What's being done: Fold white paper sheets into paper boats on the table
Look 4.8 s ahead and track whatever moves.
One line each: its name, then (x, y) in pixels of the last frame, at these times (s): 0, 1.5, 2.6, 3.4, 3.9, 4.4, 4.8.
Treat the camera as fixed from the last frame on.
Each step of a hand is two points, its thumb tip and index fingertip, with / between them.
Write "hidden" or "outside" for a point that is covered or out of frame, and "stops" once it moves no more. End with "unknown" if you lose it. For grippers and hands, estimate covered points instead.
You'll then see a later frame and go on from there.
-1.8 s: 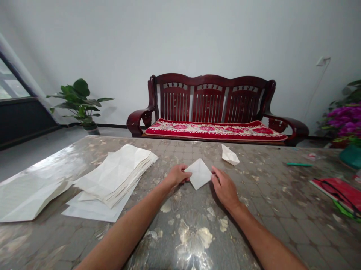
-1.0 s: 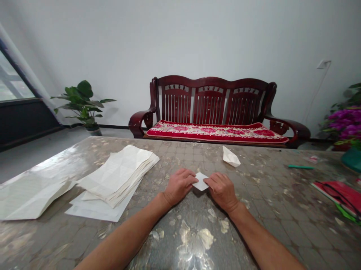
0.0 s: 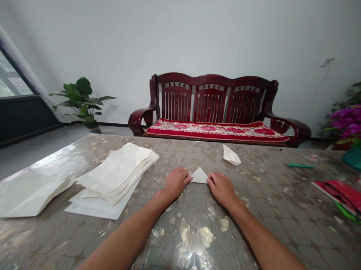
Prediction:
left hand: (191, 177)/(188, 180) (190, 185)/(203, 181) (196, 193)/(199, 178) (201, 187)/(199, 171) (195, 188)/(194, 172) (190, 182)/(194, 174) (189, 181)/(193, 182)
right hand: (208, 179)/(209, 181) (210, 180)/(208, 182) (209, 187)/(204, 182) (202, 183)/(201, 171) (207, 185)/(207, 172) (209, 185)/(203, 182) (207, 183)/(202, 174)

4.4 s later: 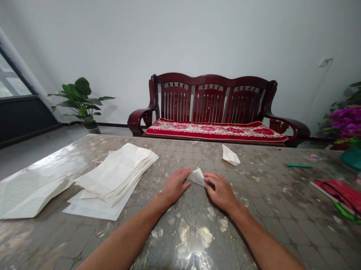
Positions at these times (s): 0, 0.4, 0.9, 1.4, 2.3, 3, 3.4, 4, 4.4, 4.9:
folded white paper: (197, 178) (197, 177) (197, 179) (197, 175) (202, 176) (194, 171) (196, 175) (199, 180) (198, 184) (198, 185)
left hand: (190, 182)/(193, 174) (188, 181)/(192, 182) (189, 180)/(192, 177) (192, 173)/(191, 164) (196, 179)/(200, 169) (191, 177)/(195, 166) (194, 179)/(197, 174) (191, 181)/(196, 174) (189, 183)/(196, 180) (191, 187)/(199, 184)
right hand: (209, 185)/(202, 182) (206, 184)/(202, 175) (204, 188)/(198, 175) (205, 183)/(203, 168) (207, 179)/(203, 166) (203, 178)/(205, 164) (202, 183)/(199, 168) (207, 182)/(199, 172) (207, 184)/(202, 182) (202, 190)/(197, 184)

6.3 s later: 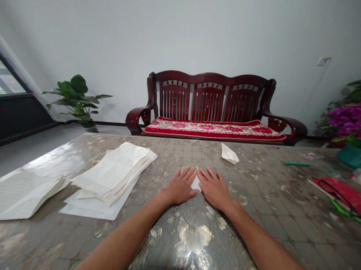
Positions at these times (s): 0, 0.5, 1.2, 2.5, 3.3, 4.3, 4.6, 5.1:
left hand: (198, 191)/(197, 174) (196, 194)/(197, 176) (193, 185)/(192, 187) (189, 179)/(187, 181) (188, 180)/(194, 174) (187, 181)/(196, 174) stops
right hand: (201, 184)/(196, 173) (202, 192)/(197, 180) (203, 186)/(200, 185) (205, 178)/(208, 183) (207, 181)/(209, 183) (209, 188)/(205, 184) (209, 191)/(205, 190) (203, 190)/(198, 184)

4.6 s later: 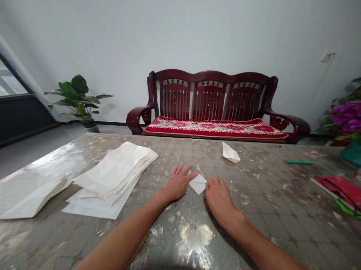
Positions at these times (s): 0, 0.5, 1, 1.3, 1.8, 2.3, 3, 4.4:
folded white paper: (198, 184) (196, 184) (199, 184) (197, 186) (198, 183) (197, 177) stops
left hand: (188, 181)/(197, 174) (187, 181)/(198, 174) (192, 178)/(198, 174) (194, 181)/(200, 177) (192, 182)/(189, 181) (192, 176)/(194, 176) (196, 178)/(193, 181) (193, 179)/(196, 178)
right hand: (210, 190)/(206, 189) (203, 189)/(198, 183) (209, 188)/(207, 188) (208, 185)/(204, 183) (213, 184)/(202, 174) (208, 177)/(204, 178) (206, 178)/(206, 180) (205, 180)/(201, 177)

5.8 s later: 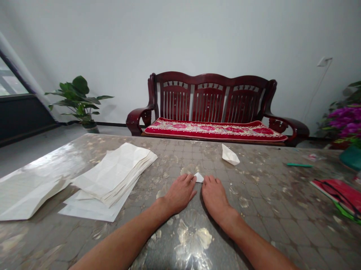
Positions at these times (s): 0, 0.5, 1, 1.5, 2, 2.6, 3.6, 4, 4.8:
left hand: (196, 192)/(197, 180) (195, 189)/(198, 180) (190, 188)/(192, 184) (192, 182)/(191, 179) (194, 181)/(193, 180) (193, 183)/(194, 182) stops
right hand: (205, 189)/(202, 187) (203, 183)/(198, 175) (207, 185)/(204, 183) (204, 182)/(204, 181) (211, 184)/(202, 179) (207, 183)/(202, 181) (205, 183)/(200, 183) stops

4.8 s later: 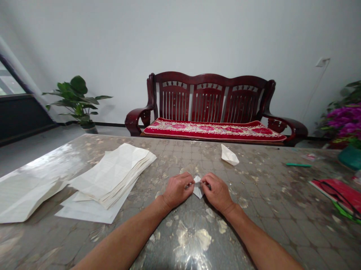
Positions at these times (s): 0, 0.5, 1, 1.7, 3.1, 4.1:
folded white paper: (198, 186) (198, 186) (197, 181) (197, 181) (199, 176) (197, 176)
left hand: (191, 184)/(193, 187) (191, 183)/(194, 185) (193, 184)/(196, 183) (191, 178)/(193, 179) (191, 174)/(184, 167) (187, 174)/(184, 174)
right hand: (203, 183)/(202, 186) (204, 182)/(203, 185) (198, 184)/(199, 187) (204, 179)/(202, 181) (213, 172)/(215, 173) (207, 176)/(206, 168)

